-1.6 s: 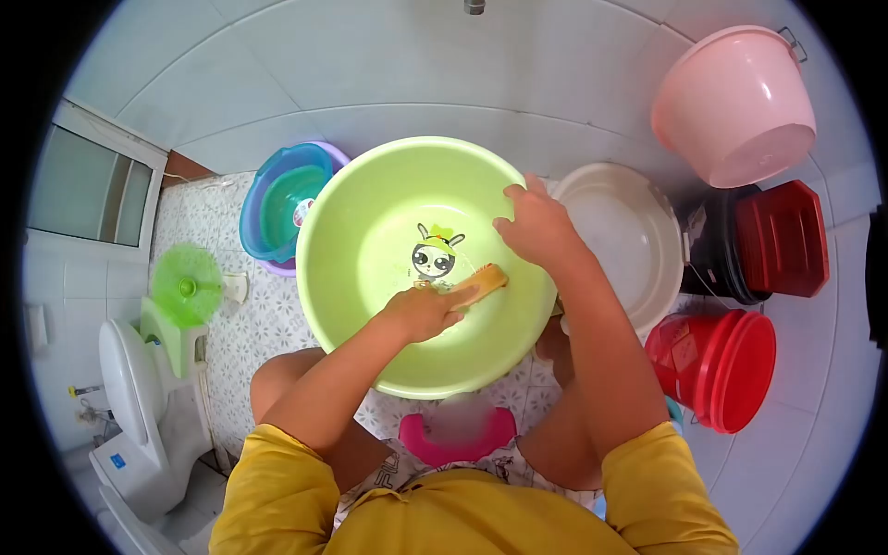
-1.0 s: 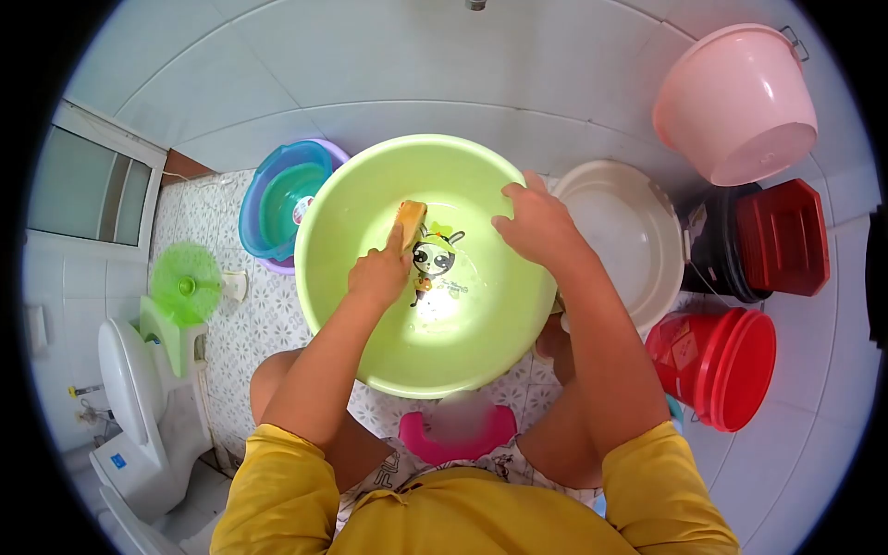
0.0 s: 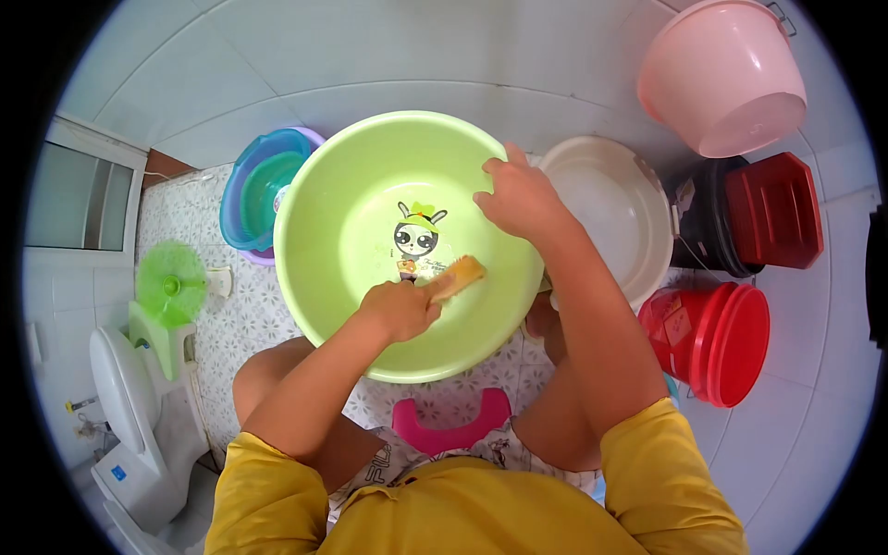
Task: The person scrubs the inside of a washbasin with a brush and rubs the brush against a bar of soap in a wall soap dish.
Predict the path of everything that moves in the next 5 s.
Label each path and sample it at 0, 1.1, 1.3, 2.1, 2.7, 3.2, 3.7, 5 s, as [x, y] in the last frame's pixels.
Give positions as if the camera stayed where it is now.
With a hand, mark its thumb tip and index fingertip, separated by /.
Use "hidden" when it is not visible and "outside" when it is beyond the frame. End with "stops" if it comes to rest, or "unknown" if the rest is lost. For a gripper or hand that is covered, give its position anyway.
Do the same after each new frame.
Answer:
wooden scrub brush: [454, 279] [435, 241] [461, 277] [432, 237] [454, 271] [447, 234] [454, 272] [460, 254]
left hand: [431, 308]/[446, 275] [427, 280]/[435, 244] [445, 316]/[462, 282] [428, 281]/[437, 241] [432, 305]/[453, 277] [432, 284]/[433, 235] [420, 310]/[454, 280] [435, 291]/[454, 265]
right hand: [485, 198]/[494, 182] [483, 200]/[494, 141] [482, 199]/[493, 142] unknown

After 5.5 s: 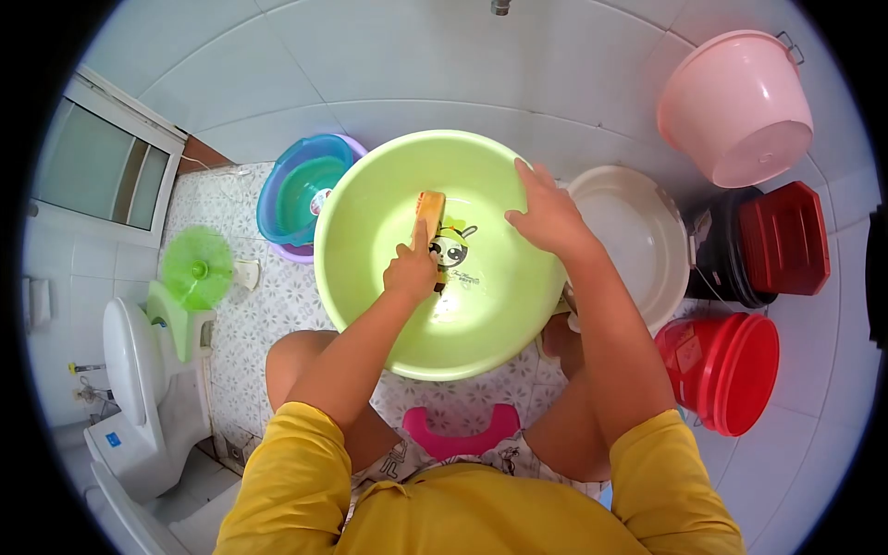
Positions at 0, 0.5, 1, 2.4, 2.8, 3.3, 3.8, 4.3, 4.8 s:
wooden scrub brush: [427, 219] [475, 234] [420, 223] [419, 222] [451, 224] [471, 297] [481, 254] [478, 250] [473, 286]
left hand: [434, 258]/[422, 221] [468, 271]/[474, 237] [438, 253]/[420, 222] [431, 258]/[420, 221] [450, 263]/[449, 227] [443, 325]/[471, 305] [463, 291]/[483, 261] [463, 294]/[479, 260] [474, 307]/[481, 278]
right hand: [514, 216]/[523, 162] [512, 218]/[524, 166] [508, 219]/[517, 164] [524, 219]/[519, 164] [521, 221]/[517, 166] [522, 219]/[518, 165] [513, 221]/[514, 176] [521, 257]/[512, 218] [522, 322]/[523, 296]

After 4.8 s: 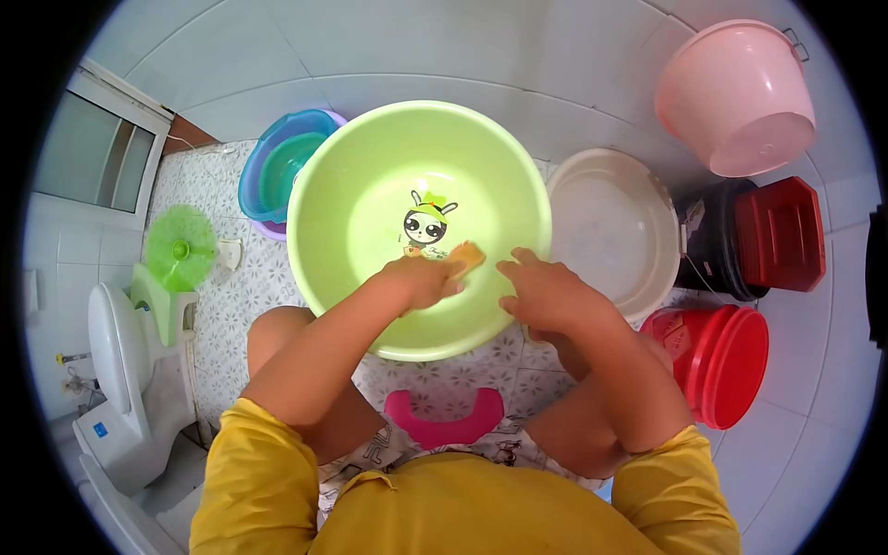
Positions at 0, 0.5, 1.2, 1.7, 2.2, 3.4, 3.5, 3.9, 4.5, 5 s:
wooden scrub brush: [457, 262] [450, 224] [453, 246] [448, 241] [461, 264] [448, 259] [454, 268] [456, 259] [454, 272] [442, 225]
left hand: [457, 284]/[465, 254] [439, 257]/[446, 229] [434, 273]/[451, 239] [423, 290]/[444, 246] [409, 302]/[447, 266] [393, 277]/[436, 250] [399, 289]/[446, 268] [399, 283]/[450, 258] [395, 299]/[447, 279] [410, 280]/[438, 238]
right hand: [508, 300]/[508, 273] [506, 308]/[512, 296] [503, 309]/[515, 299] [505, 310]/[515, 299] [503, 309]/[512, 294] stops

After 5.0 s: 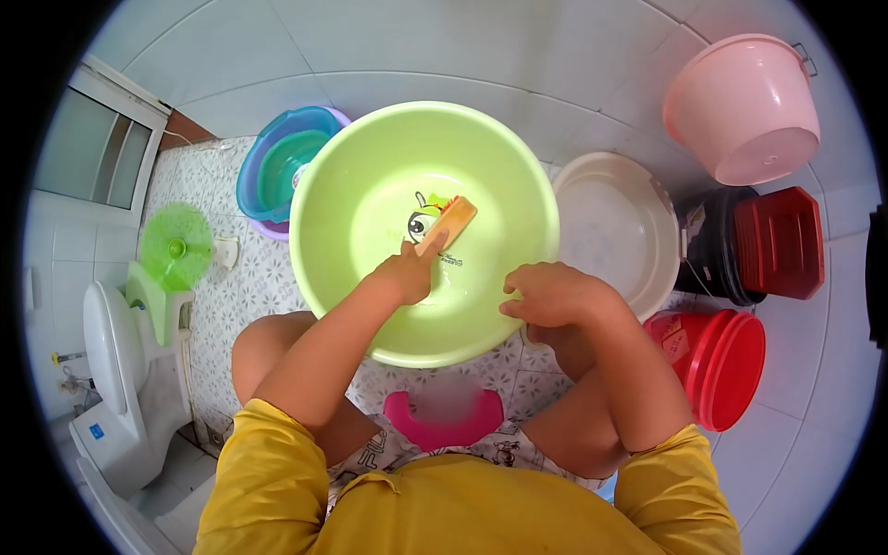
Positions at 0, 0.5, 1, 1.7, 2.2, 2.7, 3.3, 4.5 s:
wooden scrub brush: [448, 226] [458, 233] [447, 228] [467, 267] [456, 233] [443, 217] [436, 210] [464, 219]
left hand: [416, 281]/[444, 239] [418, 284]/[439, 239] [419, 275]/[438, 231] [439, 290]/[459, 266] [434, 266]/[445, 238] [428, 255]/[435, 219] [425, 251]/[430, 218] [445, 261]/[456, 221]
right hand: [509, 311]/[518, 296] [520, 295]/[535, 295] [521, 296]/[540, 297] [515, 299]/[530, 300] [461, 354]/[462, 330] [448, 341]/[475, 334] [454, 389]/[447, 347] [451, 387]/[444, 346]

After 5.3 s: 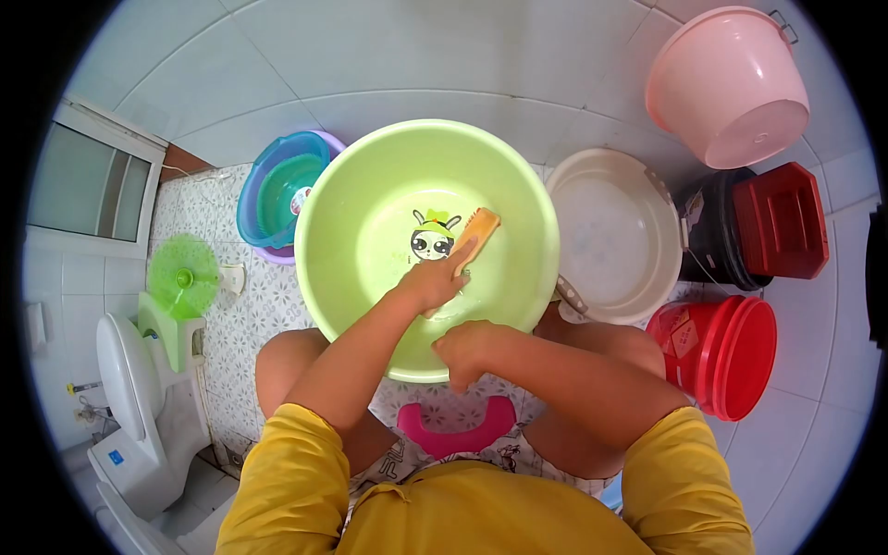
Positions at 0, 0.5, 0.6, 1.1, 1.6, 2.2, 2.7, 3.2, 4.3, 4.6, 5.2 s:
wooden scrub brush: [473, 237] [427, 215] [450, 222] [468, 278] [452, 299] [440, 256] [463, 281] [448, 245] [455, 252] [462, 268] [458, 274]
left hand: [465, 280]/[472, 239] [436, 251]/[419, 213] [450, 259]/[439, 218] [438, 308]/[463, 282] [421, 330]/[445, 311] [426, 294]/[440, 264] [430, 313]/[453, 292] [413, 304]/[440, 254] [428, 291]/[445, 252] [431, 302]/[450, 270] [421, 307]/[449, 275]
right hand: [466, 389]/[456, 363] [466, 388]/[465, 368] [467, 387]/[464, 367] [469, 383]/[464, 366] [465, 383]/[449, 357] [464, 383]/[450, 357] [467, 381]/[451, 357] [469, 385]/[452, 357] [454, 395]/[443, 352] [448, 312]/[460, 306] [501, 185]/[488, 170]

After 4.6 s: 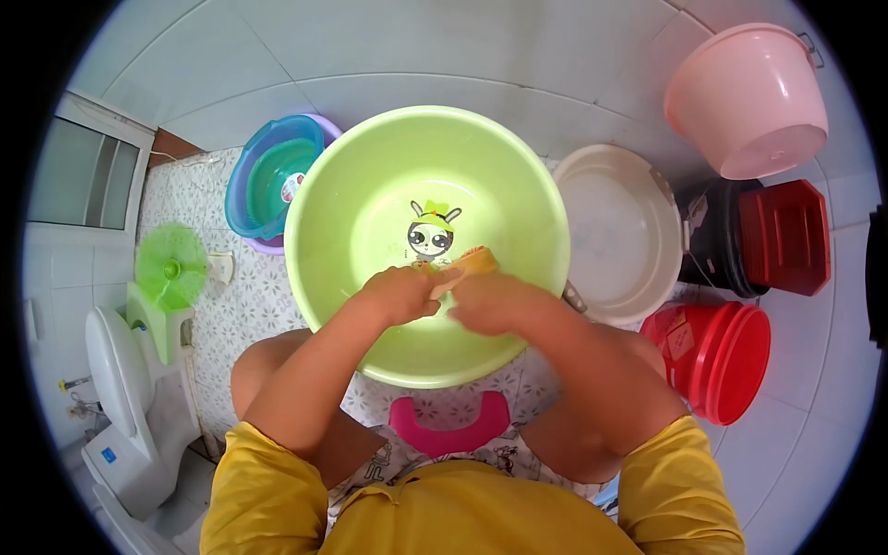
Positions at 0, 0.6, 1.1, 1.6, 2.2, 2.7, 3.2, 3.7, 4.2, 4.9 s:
wooden scrub brush: [465, 269] [460, 275] [447, 275] [447, 260] [443, 258] [445, 256] [455, 245] [471, 249] [398, 208] [469, 283]
left hand: [431, 305]/[452, 271] [421, 310]/[451, 275] [410, 311]/[439, 276] [414, 301]/[436, 260] [415, 297]/[439, 259] [418, 298]/[438, 256] [434, 289]/[445, 245] [447, 294]/[463, 252] [403, 252]/[392, 209] [442, 319]/[473, 283]
right hand: [451, 318]/[462, 310] [513, 187]/[500, 169] [502, 189]/[493, 174] [499, 190]/[491, 174] [493, 188]/[488, 174] [493, 197]/[489, 181] [496, 196]/[493, 181] [504, 183]/[499, 170] [503, 183]/[499, 169] [499, 190]/[495, 177]

